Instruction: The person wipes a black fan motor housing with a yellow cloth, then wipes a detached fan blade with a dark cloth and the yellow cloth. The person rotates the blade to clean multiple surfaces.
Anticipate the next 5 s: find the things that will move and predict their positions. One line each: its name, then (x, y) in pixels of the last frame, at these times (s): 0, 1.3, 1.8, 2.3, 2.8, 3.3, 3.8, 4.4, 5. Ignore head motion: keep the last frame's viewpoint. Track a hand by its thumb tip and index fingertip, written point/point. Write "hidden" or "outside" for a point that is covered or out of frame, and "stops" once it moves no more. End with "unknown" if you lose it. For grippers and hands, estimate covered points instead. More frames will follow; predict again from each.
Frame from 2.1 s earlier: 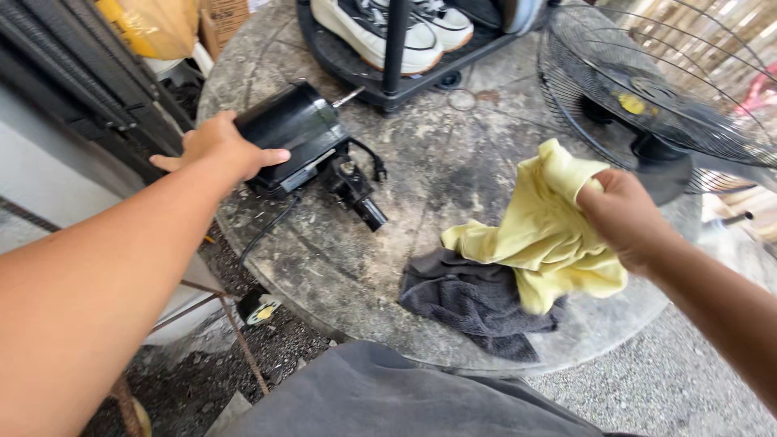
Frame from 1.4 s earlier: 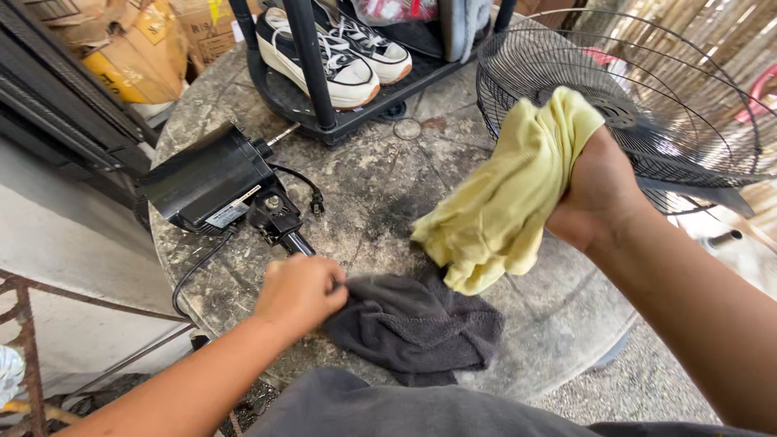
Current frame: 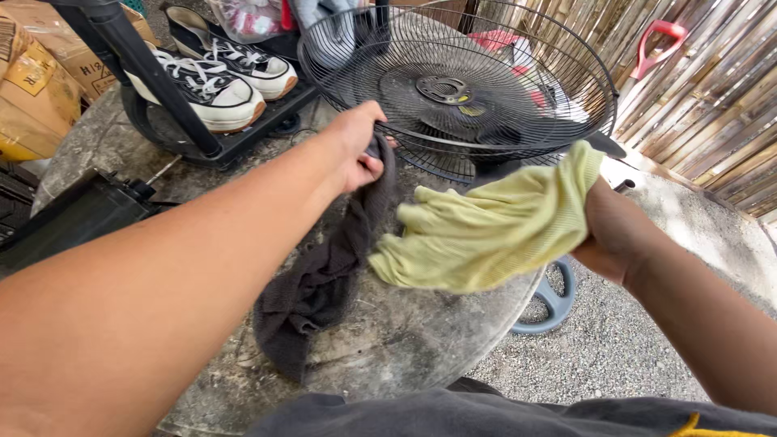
yellow cloth: (492, 225) (464, 347) (318, 350) (448, 111) (419, 177) (500, 138) (471, 149) stops
dark grey cloth: (325, 269) (308, 272) (327, 281) (327, 281) (327, 281) (327, 281) (313, 301) (363, 254) (446, 279)
black three-blade fan propeller: (500, 158) (440, 211) (287, 221) (267, 192) (247, 179) (206, 212) (170, 240) (284, 245) (298, 266)
black wire fan guard: (459, 87) (443, 106) stops
left hand: (387, 112)/(389, 131) (277, 315)/(258, 309) (263, 222)/(285, 235) (256, 180)/(284, 195) (259, 173)/(229, 188) (223, 210)/(223, 211) (153, 254)/(157, 237) (286, 233)/(289, 245) (300, 254)/(300, 268)
right hand: (570, 162)/(534, 185) (490, 274)/(481, 283) (384, 276)/(379, 280) outside (468, 145)/(474, 125) (499, 86)/(502, 69) (326, 267)/(337, 245) (355, 204)/(367, 212) (436, 306)/(427, 279)

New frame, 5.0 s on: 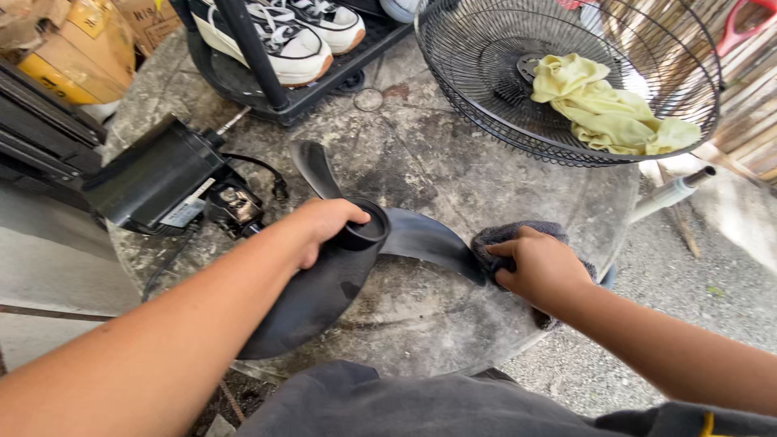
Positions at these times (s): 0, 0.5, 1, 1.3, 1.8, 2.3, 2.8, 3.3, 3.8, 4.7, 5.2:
dark grey cloth: (510, 249) (488, 241) (478, 263) (475, 284) (471, 249) (469, 270) (453, 238) (481, 236) (457, 220) (542, 269) (478, 253)
black three-blade fan propeller: (359, 227) (378, 237) (378, 236) (377, 238) (380, 241) (383, 239) (379, 238) (380, 236) (380, 242) (377, 242) (382, 246)
left hand: (366, 214)/(360, 229) (382, 229)/(360, 236) (385, 231)/(363, 238) (383, 231)/(363, 234) (386, 233)/(365, 233) (388, 233)/(369, 232) (385, 232)/(362, 235) (384, 229)/(359, 234) (385, 235)/(359, 234) stops
right hand: (503, 274)/(492, 247) (440, 294)/(417, 247) (419, 263)/(413, 241) (422, 253)/(411, 223) (423, 261)/(408, 221) (425, 241)/(415, 216) (466, 268)/(443, 229) (452, 269)/(418, 242) (452, 266)/(414, 235) (515, 320)/(494, 309) (459, 282)/(442, 257)

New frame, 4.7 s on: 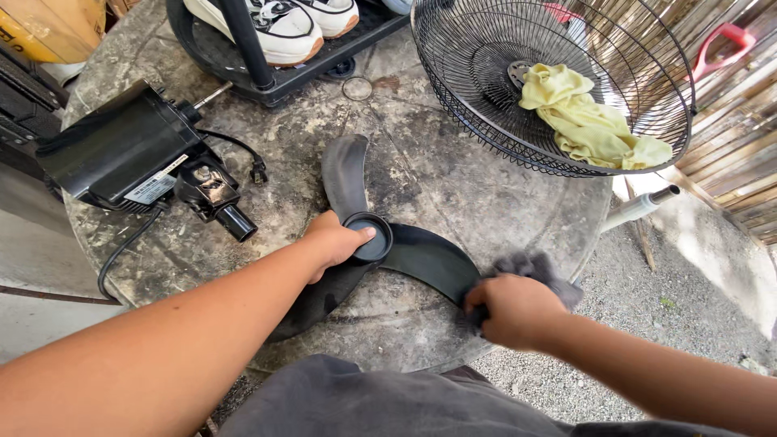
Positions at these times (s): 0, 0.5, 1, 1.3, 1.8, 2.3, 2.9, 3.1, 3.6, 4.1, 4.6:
dark grey cloth: (528, 279) (467, 258) (550, 270) (517, 223) (447, 126) (444, 120) (449, 203) (458, 202) (402, 221) (456, 238) (420, 210)
black three-blade fan propeller: (367, 238) (372, 242) (375, 208) (332, 111) (340, 34) (367, 89) (283, 132) (279, 152) (309, 166) (291, 110) (363, 193)
left hand: (376, 232)/(351, 228) (379, 234)/(350, 228) (377, 200)/(367, 185) (328, 86)/(335, 94) outside (352, 52)/(377, 68) (288, 137)/(288, 106) (288, 158)/(287, 125) (318, 147)/(318, 128) (303, 129)/(309, 69) (357, 193)/(381, 187)
right hand: (499, 327)/(479, 315) (447, 285)/(432, 259) (573, 219)/(544, 218) (568, 160)/(549, 172) (479, 71)/(444, 78) (452, 60)/(438, 68) (504, 151)/(500, 163) (505, 130)/(501, 141) (404, 182)/(411, 169) (523, 215)/(503, 224) (434, 188)/(425, 195)

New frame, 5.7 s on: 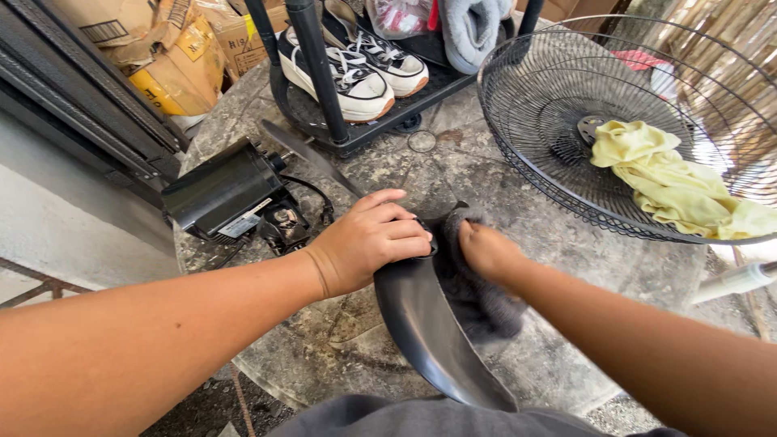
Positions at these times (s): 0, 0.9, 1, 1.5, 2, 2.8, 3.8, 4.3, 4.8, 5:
dark grey cloth: (474, 279) (473, 302) (491, 291) (558, 179) (447, 276) (441, 284) (505, 251) (491, 265) (489, 246) (456, 276)
black three-blade fan propeller: (407, 249) (411, 216) (419, 186) (428, 154) (418, 202) (405, 208) (321, 186) (353, 191) (368, 178) (396, 197)
left hand: (400, 253)/(425, 249) (413, 220)/(417, 204) (418, 201)/(420, 160) (440, 154)/(434, 125) (422, 212)/(429, 137) (406, 209)/(397, 216) (315, 186)/(312, 194) (352, 189)/(343, 193) (376, 179)/(362, 168) (400, 201)/(379, 174)
right hand: (463, 227)/(465, 238) (518, 296)/(495, 268) (534, 275)/(518, 249) (657, 77)/(617, 91) (459, 179)/(448, 176) (512, 176)/(500, 176) (522, 210)/(492, 220) (519, 232)/(514, 218) (511, 197)/(528, 172) (461, 236)/(450, 194)

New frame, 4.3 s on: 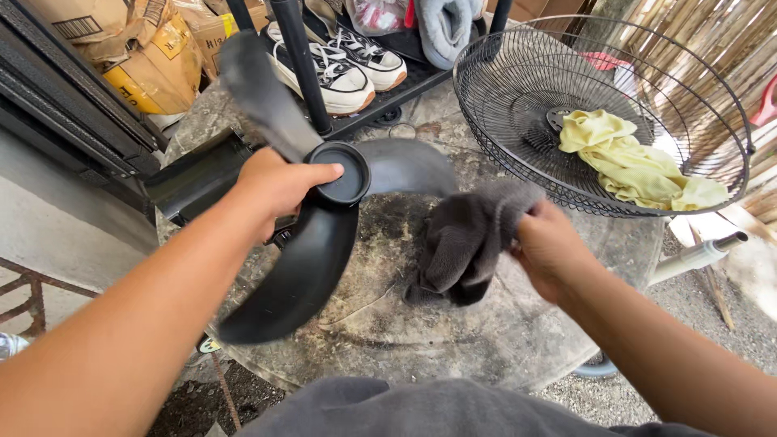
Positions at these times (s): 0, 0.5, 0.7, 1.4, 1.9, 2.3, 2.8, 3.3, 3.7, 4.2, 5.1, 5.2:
dark grey cloth: (467, 243) (463, 222) (435, 253) (476, 295) (529, 300) (434, 218) (429, 244) (443, 185) (449, 229) (417, 218) (511, 199) (529, 189)
black three-blade fan propeller: (336, 175) (350, 163) (377, 180) (390, 225) (291, 158) (371, 167) (356, 140) (386, 170) (358, 208) (338, 171) (337, 178) (329, 179)
left hand: (335, 172)/(327, 177) (357, 162)/(345, 154) (380, 182)/(361, 160) (387, 216)/(369, 218) (291, 154)/(286, 166) (362, 160)/(357, 167) (348, 136)/(352, 151) (380, 167)/(379, 190) (352, 202)/(355, 213) (336, 165)/(321, 176) (338, 187)/(318, 172) (333, 187)/(316, 162)
right hand: (492, 210)/(487, 199) (482, 175)/(496, 152) (439, 216)/(427, 177) (443, 225)/(439, 222) (555, 239)/(548, 241) (432, 153)/(416, 134) (414, 205)/(394, 193) (457, 156)/(446, 150) (501, 172)/(485, 162) (429, 159)/(410, 162) (586, 107)/(564, 122) (572, 121)/(548, 139)

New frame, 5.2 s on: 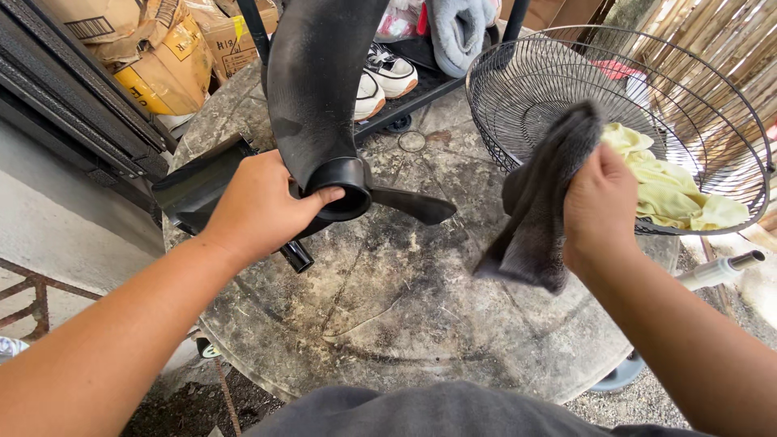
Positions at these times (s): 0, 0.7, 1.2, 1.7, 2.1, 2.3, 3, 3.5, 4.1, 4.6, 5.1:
dark grey cloth: (540, 204) (446, 275) (507, 239) (453, 247) (435, 246) (447, 238) (476, 216) (484, 217) (405, 234) (463, 273) (469, 229)
black three-blade fan propeller: (338, 188) (325, 208) (344, 235) (412, 160) (381, 171) (374, 166) (383, 187) (290, 211) (341, 210) (296, 200) (305, 168)
left hand: (342, 196)/(325, 170) (327, 206)/(322, 194) (345, 229)/(340, 216) (387, 205)/(347, 168) (371, 155)/(371, 188) (359, 156)/(378, 172) (385, 192)/(391, 197) (295, 200)/(299, 213) (346, 198)/(342, 203) (293, 180)/(290, 189) (300, 155)/(303, 153)
right hand: (587, 137)/(562, 154) (446, 256)/(440, 250) (522, 211)/(507, 222) (432, 207)/(421, 208) (422, 218)/(406, 214) (446, 188)/(426, 192) (506, 148)/(486, 144) (487, 168)/(472, 170) (421, 210)/(399, 215) (461, 255)/(453, 248) (492, 172)/(451, 179)

